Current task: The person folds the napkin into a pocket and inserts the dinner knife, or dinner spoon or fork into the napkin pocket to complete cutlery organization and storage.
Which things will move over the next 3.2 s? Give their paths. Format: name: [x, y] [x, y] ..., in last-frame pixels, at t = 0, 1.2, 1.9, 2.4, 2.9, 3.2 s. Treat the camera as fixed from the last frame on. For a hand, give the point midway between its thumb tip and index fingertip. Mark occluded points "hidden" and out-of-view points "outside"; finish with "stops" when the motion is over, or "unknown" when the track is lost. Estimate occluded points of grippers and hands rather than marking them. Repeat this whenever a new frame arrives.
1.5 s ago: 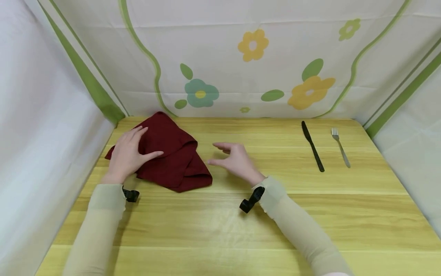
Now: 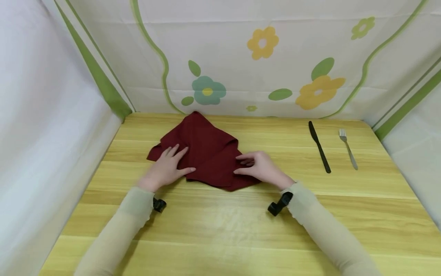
dark red cloth napkin: [205, 153] [236, 157] [244, 156] [243, 166] [248, 169] [247, 165]
left hand: [189, 159] [215, 170] [212, 169] [205, 150] [200, 133] [197, 116]
right hand: [235, 166] [258, 175] [270, 152] [268, 159] [278, 144] [280, 141]

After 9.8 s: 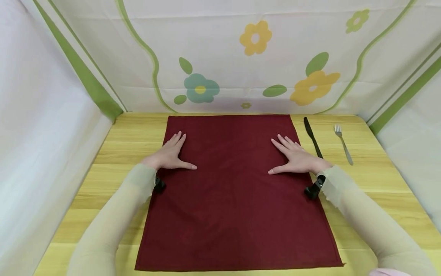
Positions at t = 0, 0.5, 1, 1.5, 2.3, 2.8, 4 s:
left hand: [188, 151] [188, 138] [191, 136] [189, 150] unknown
right hand: [272, 155] [273, 137] unknown

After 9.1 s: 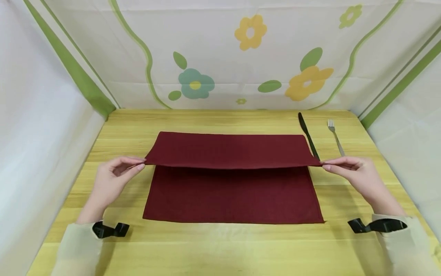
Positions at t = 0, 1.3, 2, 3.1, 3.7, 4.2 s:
dark red cloth napkin: [233, 176] [233, 181] [233, 182] [233, 183] [231, 180] [224, 162]
left hand: [139, 166] [145, 207] [145, 213] [160, 144] [160, 144] [155, 127]
right hand: [328, 166] [322, 207] [329, 213] [313, 150] [302, 145] [293, 130]

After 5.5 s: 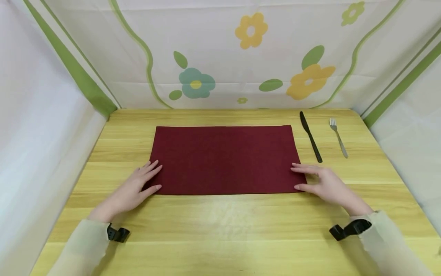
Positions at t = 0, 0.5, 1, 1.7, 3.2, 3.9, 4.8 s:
dark red cloth napkin: [225, 159] [225, 159] [224, 159] [223, 159] [213, 160] stops
left hand: [159, 177] [170, 162] [213, 141] [209, 141] [205, 130] [271, 127] [278, 128]
right hand: [295, 177] [285, 167] [234, 145] [236, 140] [281, 141] [299, 180] [294, 188]

